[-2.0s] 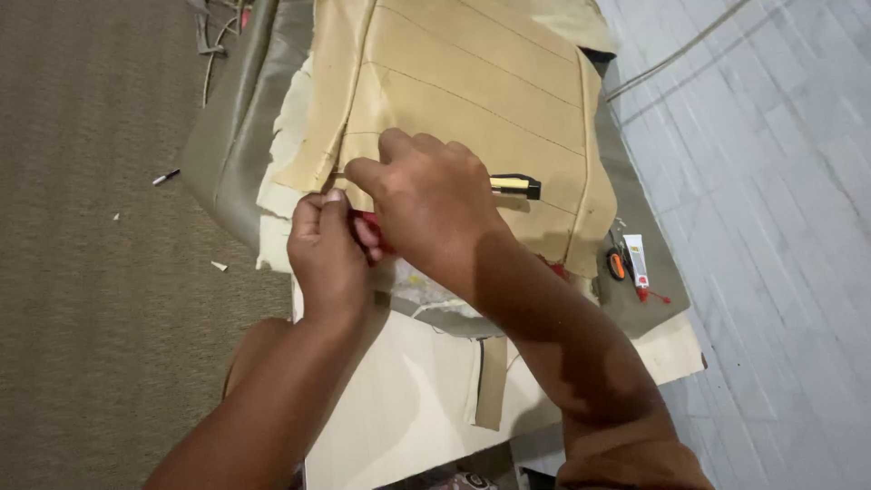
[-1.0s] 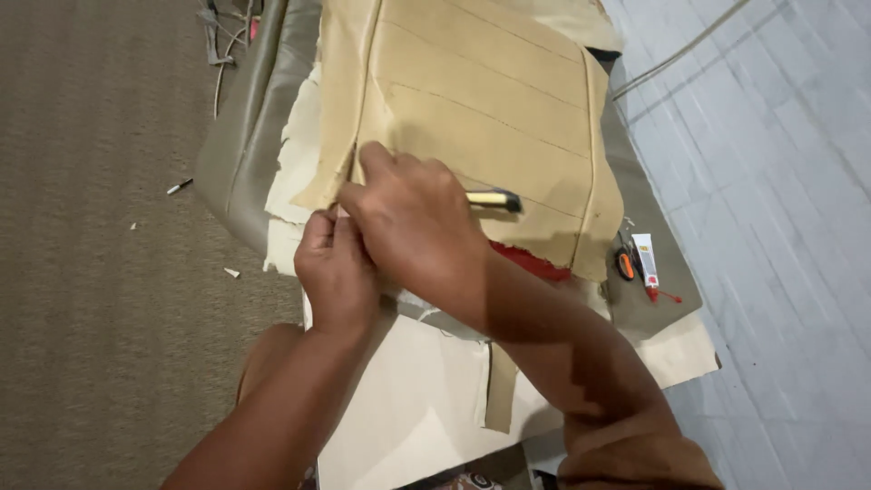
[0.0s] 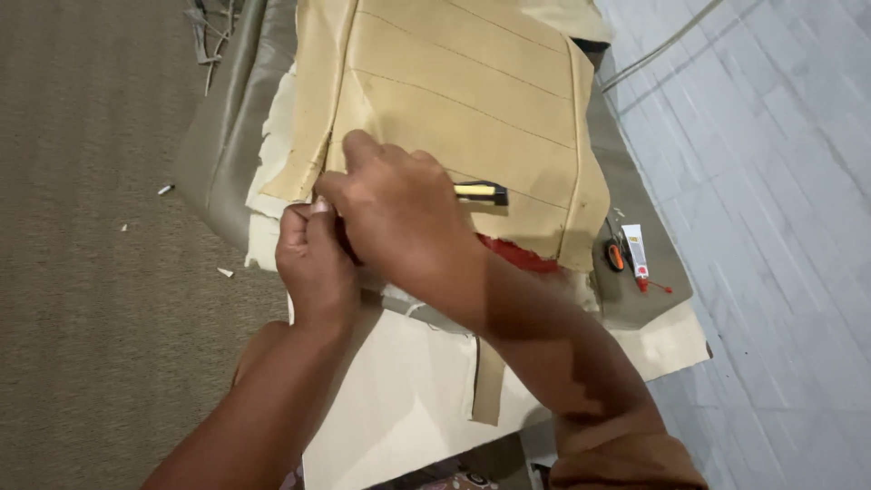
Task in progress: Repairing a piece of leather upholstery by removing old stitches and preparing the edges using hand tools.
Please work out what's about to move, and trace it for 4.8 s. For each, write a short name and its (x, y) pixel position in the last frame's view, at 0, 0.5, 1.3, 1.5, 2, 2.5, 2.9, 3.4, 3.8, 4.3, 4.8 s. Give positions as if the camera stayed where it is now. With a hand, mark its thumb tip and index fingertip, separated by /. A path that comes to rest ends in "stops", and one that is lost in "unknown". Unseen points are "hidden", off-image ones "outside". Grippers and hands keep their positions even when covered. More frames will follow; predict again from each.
yellow and black utility knife: (419, 191) (418, 191) (485, 187) (458, 189) (424, 195) (461, 190) (461, 193) (426, 201) (465, 203) (498, 211) (517, 220)
thin tan leather strip: hidden hidden (372, 217) (372, 213) (366, 214) (360, 214) (360, 207) (329, 204) (368, 216) (374, 216) (386, 228)
left hand: (320, 205)/(329, 221) (324, 214)/(323, 237) (314, 206)/(327, 231) (322, 208)/(328, 225) (336, 212)/(339, 228) (302, 207)/(316, 225) (350, 203)/(342, 246) (342, 212)/(342, 232) (332, 215)/(342, 214) (353, 215)/(354, 251) (370, 224)/(367, 260)
right hand: (344, 193)/(343, 204) (338, 206)/(346, 214) (404, 191)/(399, 182) (396, 175)/(385, 174) (334, 207)/(349, 208) (392, 210)/(376, 197) (422, 185)/(397, 172) (356, 202)/(348, 195) (410, 204)/(385, 198) (435, 202)/(431, 210) (434, 223)/(451, 224)

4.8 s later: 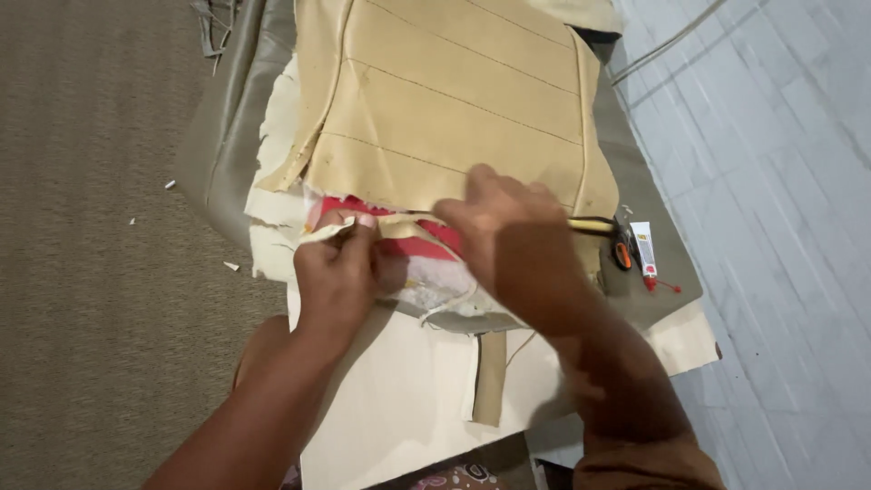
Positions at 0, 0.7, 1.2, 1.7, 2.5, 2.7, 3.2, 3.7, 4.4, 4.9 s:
yellow and black utility knife: (517, 219) (569, 227) (776, 188) (555, 238) (603, 200) (619, 206) (612, 201) (618, 195) (620, 193) (585, 237)
thin tan leather strip: (385, 226) (407, 252) (712, 156) (708, 243) stops
left hand: (369, 221)/(365, 258) (407, 245)/(409, 279) (514, 282)/(514, 270) (467, 245)/(465, 250) (473, 212)/(464, 213) (524, 223)/(505, 241) (549, 244)/(540, 270) (486, 187)/(489, 217) (496, 203)/(508, 245) (507, 325)/(507, 291)
right hand: (432, 222)/(450, 223) (508, 244)/(516, 203) (737, 164)/(751, 151) (494, 245)/(505, 205) (559, 209)/(576, 205) (570, 210)/(583, 205) (571, 209)/(576, 197) (582, 205)/(584, 192) (575, 198)/(585, 186) (523, 250)/(540, 211)

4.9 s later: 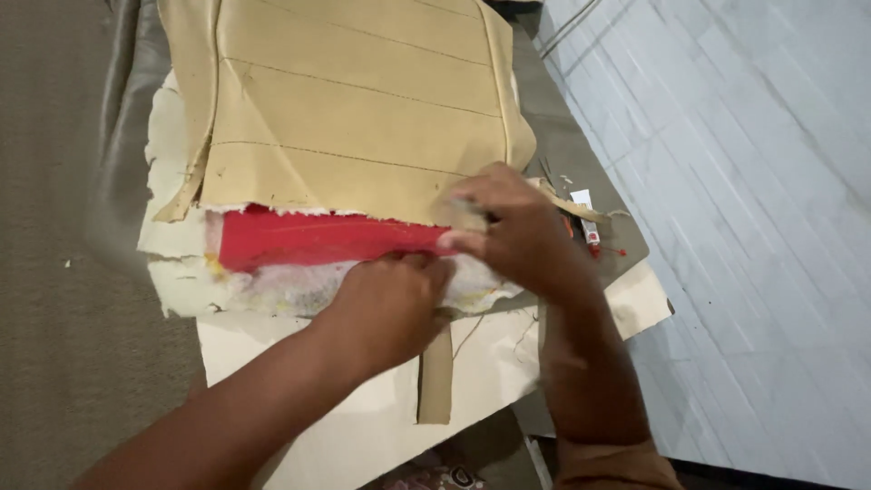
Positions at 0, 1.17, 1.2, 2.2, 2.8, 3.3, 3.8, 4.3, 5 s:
yellow and black utility knife: (490, 218) (531, 181) (553, 172) (601, 186) (577, 186) (554, 182) stops
left hand: (438, 318)/(436, 283) (383, 246)/(364, 242) (384, 246)/(363, 244) (384, 243)/(365, 244) (385, 244)/(364, 246) (380, 250)/(366, 247) (367, 228)/(357, 228) (396, 254)/(366, 224) (382, 238)/(369, 231)
right hand: (439, 239)/(451, 196) (510, 197)/(517, 180) (530, 179)/(543, 165) (588, 195)/(606, 152) (567, 212)/(567, 175) (566, 149)/(558, 128) (404, 240)/(401, 233) (407, 234)/(404, 225) (556, 237)/(569, 241)

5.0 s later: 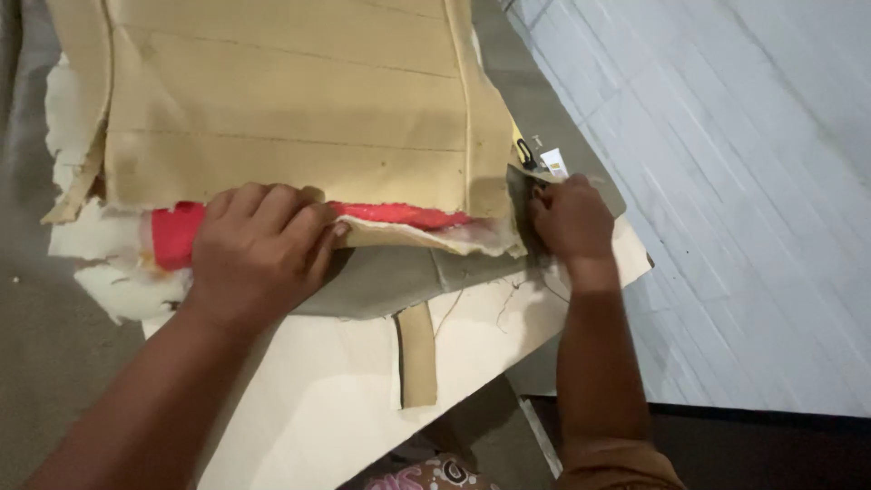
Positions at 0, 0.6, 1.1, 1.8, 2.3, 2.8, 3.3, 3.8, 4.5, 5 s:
black and orange scissors: (539, 195) (632, 226) (451, 180) (434, 177) (434, 177) (436, 180) (442, 182) (468, 184) (478, 102) (472, 116)
thin tan leather strip: (542, 176) (542, 176) (559, 148) (573, 126) (543, 100) stops
tan stitched leather seat cover: (283, 88) (282, 89) (287, 87) (287, 87) (287, 87) (287, 87) (287, 87) (287, 87) (293, 73) (284, 70)
left hand: (341, 221)/(325, 214) (341, 226)/(323, 220) (478, 164)/(490, 179) (463, 162)/(472, 167) (460, 165)/(469, 168) (463, 170)/(470, 171) (443, 157)/(462, 152) (455, 146)/(461, 125) (415, 194)/(400, 161) (407, 333)/(417, 332)
right hand: (530, 202)/(544, 204) (699, 203)/(680, 219) (575, 188)/(538, 184) (558, 153)/(567, 168) (555, 178)/(571, 196) (501, 179)/(516, 165) (469, 224)/(494, 221) (434, 182)/(448, 158) (448, 145)/(472, 137) (439, 173)/(463, 137)

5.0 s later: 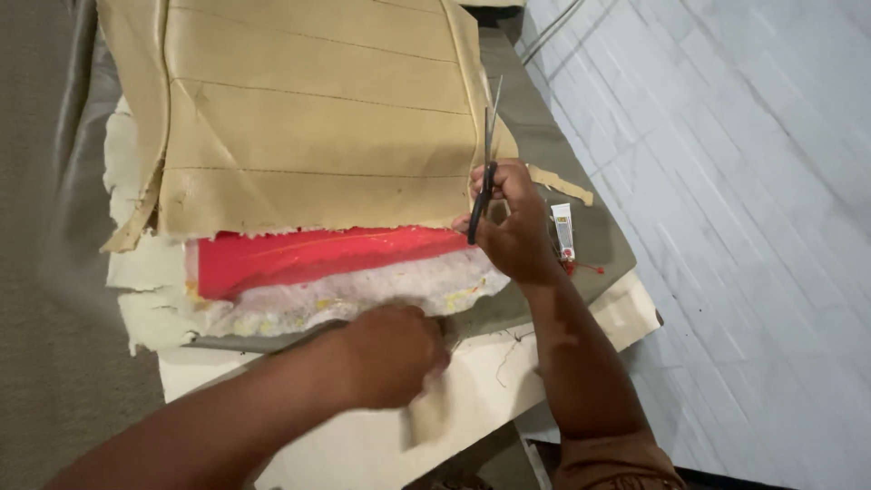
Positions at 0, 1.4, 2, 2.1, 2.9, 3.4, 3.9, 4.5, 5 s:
yellow and black utility knife: hidden hidden hidden hidden hidden (551, 218) (555, 220) (580, 195) (460, 201)
black and orange scissors: (486, 173) (525, 174) (501, 181) (503, 177) (528, 208) (520, 183) stops
tan leather piece with dark piping: (427, 395) (438, 210) (429, 226) (429, 221) (409, 215) (410, 218) (409, 219) (410, 204) (416, 207)
left hand: (411, 375)/(420, 374) (439, 217)/(451, 201) (437, 201)/(436, 208) (427, 199)/(431, 208) (412, 197)/(409, 200) (419, 199)/(415, 205) (417, 200)/(413, 206) (411, 185)/(408, 191) (417, 189)/(414, 198)
right hand: (451, 222)/(477, 191) (460, 208)/(487, 180) (454, 223)/(475, 191) (455, 217)/(479, 187) (518, 179)/(531, 185) (540, 212)/(541, 204) (531, 206)/(532, 188) (568, 210)/(573, 173) (463, 228)/(464, 178)

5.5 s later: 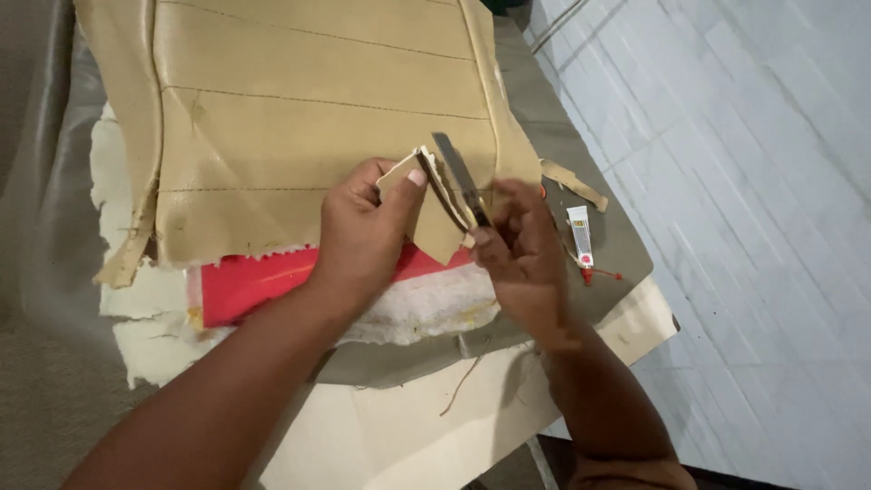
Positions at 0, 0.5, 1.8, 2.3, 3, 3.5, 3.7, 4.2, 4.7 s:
yellow and black utility knife: (467, 195) (459, 202) (466, 202) (463, 215) (462, 220) (516, 213) (508, 215) (503, 216) (500, 225)
tan leather piece with dark piping: (430, 204) (420, 193) (435, 198) (428, 202) (426, 193) (450, 212) (466, 235) (460, 230) (459, 227)
left hand: (414, 179)/(417, 190) (420, 175)/(420, 188) (428, 192)/(433, 189) (421, 197)/(418, 198) (411, 193)/(416, 191) (433, 206)/(436, 205) (448, 231)/(456, 228) (431, 230)/(458, 216) (446, 223)/(461, 213)
right hand: (476, 228)/(501, 188) (469, 230)/(467, 197) (472, 222)/(468, 190) (470, 240)/(466, 215) (472, 242)/(457, 219) (469, 240)/(485, 198) (478, 226)/(481, 226) (469, 222)/(477, 224) (514, 236)/(504, 191)

